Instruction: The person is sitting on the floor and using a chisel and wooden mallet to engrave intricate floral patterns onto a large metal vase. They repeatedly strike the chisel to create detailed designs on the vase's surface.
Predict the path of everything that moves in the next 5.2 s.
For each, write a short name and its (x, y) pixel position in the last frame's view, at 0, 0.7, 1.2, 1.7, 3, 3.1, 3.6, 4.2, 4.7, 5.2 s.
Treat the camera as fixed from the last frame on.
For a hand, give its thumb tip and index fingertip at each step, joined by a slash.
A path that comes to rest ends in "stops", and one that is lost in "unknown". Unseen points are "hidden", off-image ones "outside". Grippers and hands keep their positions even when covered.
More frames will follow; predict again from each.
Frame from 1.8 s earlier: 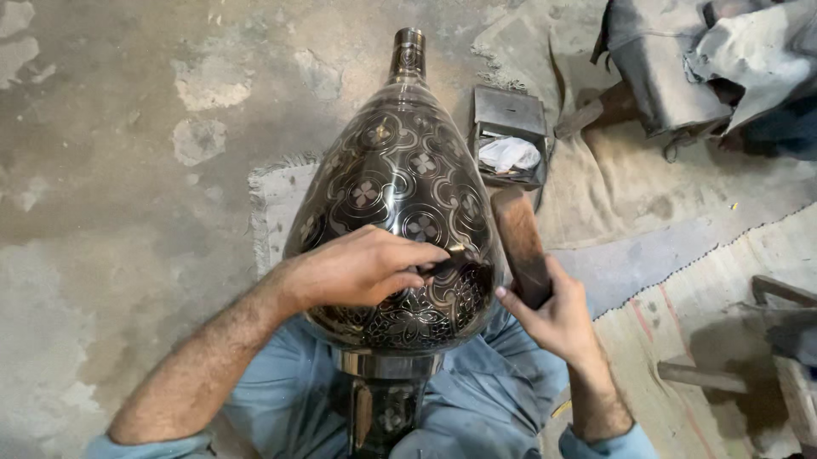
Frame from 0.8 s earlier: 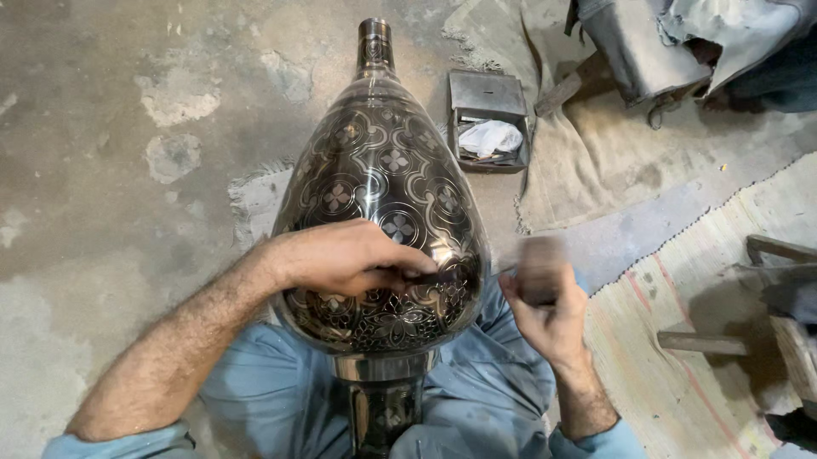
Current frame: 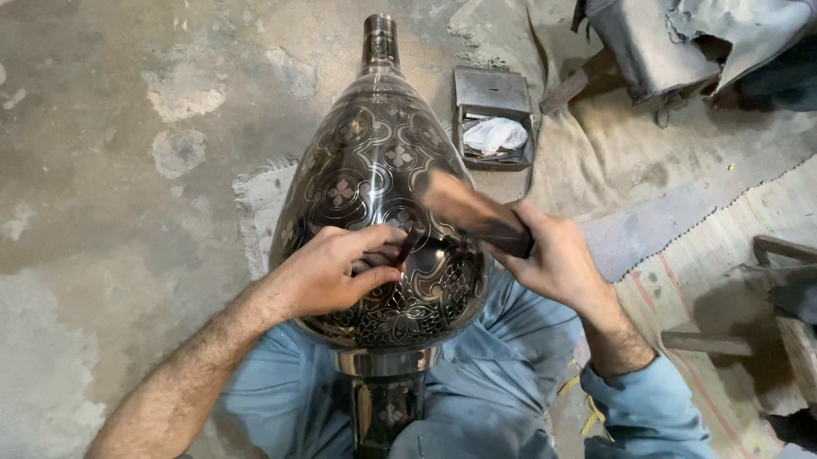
wooden mallet: (480, 215) (562, 274) (500, 321) (538, 278) (509, 192) (502, 174) (530, 181) (542, 261) (516, 243) (504, 195)
small metal chisel: (406, 249) (431, 279) (426, 311) (422, 240) (426, 243) (427, 240) (442, 231) (481, 247) (481, 236) (453, 227)
left hand: (396, 277)/(405, 240) (398, 288)/(435, 268) (389, 308)/(434, 305) (421, 270)/(423, 233) (434, 260)/(424, 241) (433, 263)/(422, 245) (439, 255)/(434, 222) (456, 267)/(480, 245) (460, 258)/(479, 233) (437, 256)/(442, 219)
right hand: (491, 250)/(504, 220) (506, 277)/(526, 260) (499, 307)/(517, 298) (512, 321)/(541, 278) (542, 201)/(529, 170) (535, 194)/(534, 159) (528, 226)/(541, 196) (502, 270)/(506, 273) (508, 265)/(521, 250) (521, 222)/(528, 197)

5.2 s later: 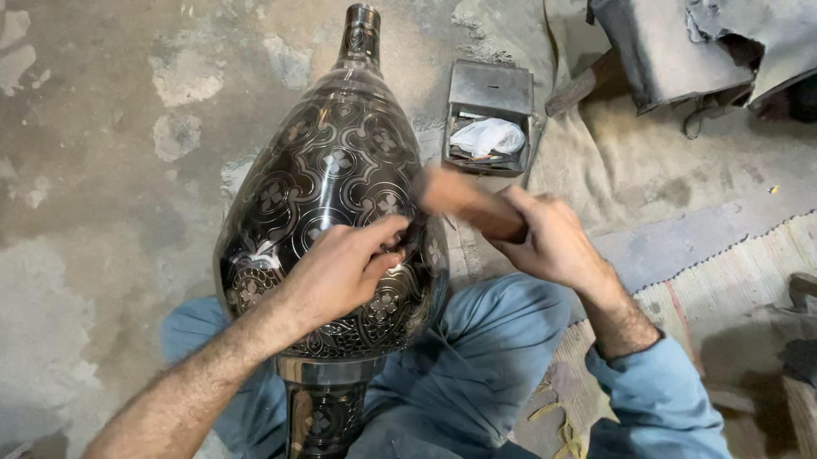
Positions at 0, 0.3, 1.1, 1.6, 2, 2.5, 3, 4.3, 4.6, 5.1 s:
wooden mallet: (475, 207) (463, 162) (461, 203) (387, 211) (436, 193) (447, 210) (487, 196) (454, 199) (405, 220) (440, 191)
small metal chisel: (411, 237) (388, 236) (354, 264) (349, 268) (371, 250) (395, 227) (413, 237) (340, 278) (341, 281) (353, 245)
left hand: (389, 266)/(403, 227) (387, 259)/(384, 222) (371, 276)/(354, 270) (367, 277)/(346, 274) (371, 268)/(368, 247) (394, 256)/(402, 217) (397, 263)/(418, 229) (362, 286)/(343, 274) (359, 286)/(331, 272) (361, 271)/(351, 235)
right hand: (491, 237)/(501, 211) (478, 215)/(493, 183) (476, 208)/(455, 186) (433, 211)/(403, 173) (470, 199)/(444, 170) (462, 241)/(468, 215) (467, 234)/(477, 211) (474, 195)/(458, 183) (435, 204)/(420, 185) (474, 207)/(463, 174)

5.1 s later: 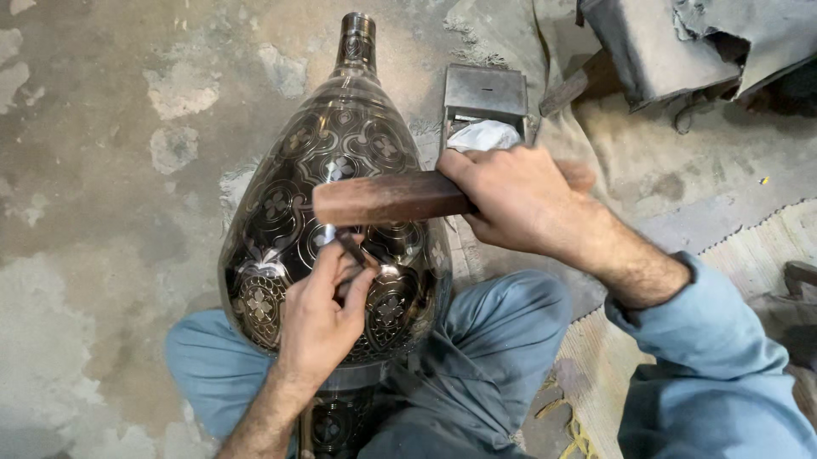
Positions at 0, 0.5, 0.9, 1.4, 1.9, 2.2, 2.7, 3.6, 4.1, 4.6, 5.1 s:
wooden mallet: (440, 194) (447, 183) (421, 198) (391, 259) (382, 252) (455, 202) (436, 181) (399, 257) (434, 228) (437, 233) (445, 222)
small metal chisel: (356, 250) (385, 245) (357, 263) (359, 261) (361, 259) (362, 257) (375, 258) hidden hidden (395, 256) (382, 261)
left hand: (365, 275)/(354, 240) (378, 274)/(386, 232) (363, 282)/(355, 261) (357, 304)/(345, 298) (361, 296)/(348, 290) (365, 286)/(356, 237) (371, 285)/(371, 248) (355, 306)/(335, 304) (350, 300)/(327, 289) (383, 286)/(394, 251) (378, 288)/(385, 256)
right hand: (474, 208)/(463, 176) (471, 219)/(473, 185) (464, 215)/(450, 179) (425, 246)/(408, 217) (427, 244)/(413, 211) (475, 216)/(460, 178) (464, 223)/(469, 188) (401, 252)/(392, 218) (420, 220)/(408, 192) (463, 260)/(469, 234) (461, 240)/(467, 201)

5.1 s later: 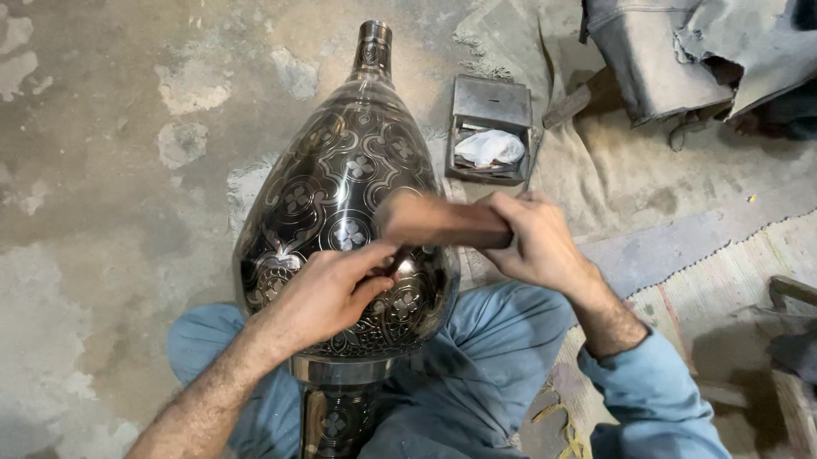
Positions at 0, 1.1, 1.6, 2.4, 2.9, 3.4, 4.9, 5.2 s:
wooden mallet: (456, 224) (439, 286) (447, 249) (464, 267) (442, 209) (419, 226) (456, 229) (436, 217)
small metal chisel: (393, 260) hidden (359, 267) (380, 260) (349, 280) (365, 283) (393, 263) (361, 273)
left hand: (388, 287)/(396, 255) (355, 318)/(350, 300) (369, 290)/(362, 247) (377, 287)/(374, 253) (364, 296)/(349, 276) (366, 295)/(354, 278) (382, 292)/(392, 261) (363, 291)/(356, 268)
right hand: (471, 243)/(478, 205) (434, 266)/(427, 234) (463, 283)/(468, 249) (462, 297)/(478, 271) (444, 251)/(453, 202) (430, 217)/(411, 193) (476, 253)/(485, 217) (457, 231)/(447, 189)

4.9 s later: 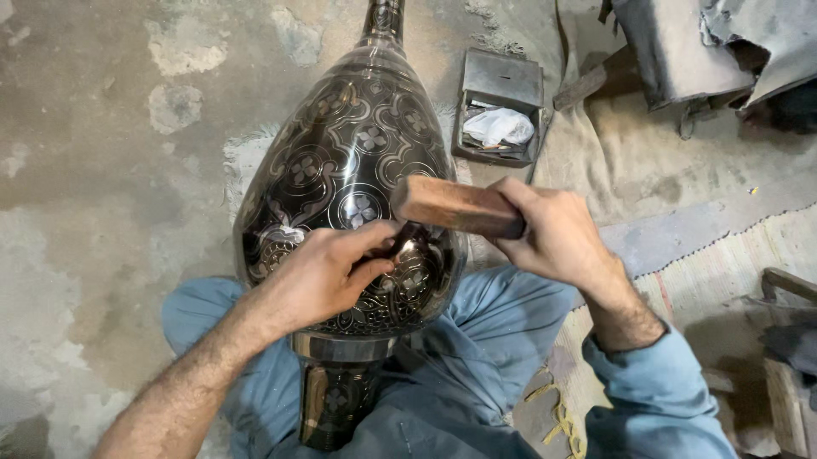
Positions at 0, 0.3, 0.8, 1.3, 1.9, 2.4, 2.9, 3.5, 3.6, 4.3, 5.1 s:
wooden mallet: (466, 209) (449, 195) (438, 234) (420, 286) (518, 219) (489, 252) (523, 301) (527, 296) (527, 299) (489, 263) (422, 177)
small metal chisel: (400, 241) (367, 250) (342, 272) (319, 294) (404, 250) (422, 260) (432, 288) (435, 282) (436, 280) (417, 261) (364, 247)
left hand: (388, 270)/(398, 239) (369, 269)/(362, 245) (358, 291)/(341, 277) (359, 299)/(344, 271) (392, 279)/(405, 243) (402, 285)/(427, 252) (400, 299)/(434, 285) (401, 293)/(439, 276) (402, 292)/(442, 275) (393, 283)/(423, 255) (367, 277)/(364, 251)
right hand: (484, 234)/(496, 197) (470, 210)/(462, 166) (383, 246)/(396, 228) (413, 259)/(410, 228) (487, 253)/(501, 231) (485, 270)/(499, 251) (480, 303)/(494, 288) (476, 298)/(491, 293) (477, 296)/(491, 293) (495, 273)/(506, 263) (451, 210)/(448, 169)

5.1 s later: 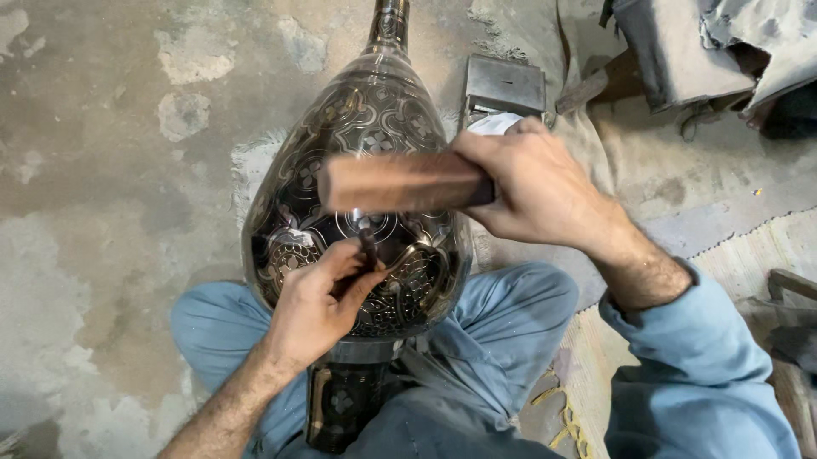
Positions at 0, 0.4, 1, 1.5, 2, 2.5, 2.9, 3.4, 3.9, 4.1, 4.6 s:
wooden mallet: (428, 181) (454, 181) (423, 187) (412, 151) (473, 246) (526, 244) (473, 185) (371, 197) (408, 227) (405, 235) (511, 247)
small metal chisel: (370, 250) (347, 267) (362, 265) (372, 246) (410, 253) (419, 262) (389, 243) (344, 264) (310, 284) (286, 255) (411, 227)
left hand: (374, 280)/(371, 254) (364, 283)/(349, 259) (363, 278)/(350, 260) (378, 270)/(373, 246) (390, 276)/(416, 247) (402, 279)/(435, 249) (381, 270)/(393, 232) (362, 282)/(348, 260) (335, 292)/(308, 277) (323, 274)/(296, 250) (417, 255)/(409, 222)
right hand: (456, 213)/(454, 172) (464, 184)/(449, 164) (435, 191)/(408, 162) (457, 202)/(455, 162) (475, 288)/(485, 261) (484, 270)/(497, 265) (483, 225)/(496, 197) (429, 205)/(408, 176) (380, 214)/(417, 205) (461, 254)/(462, 212) (488, 291)/(502, 271)

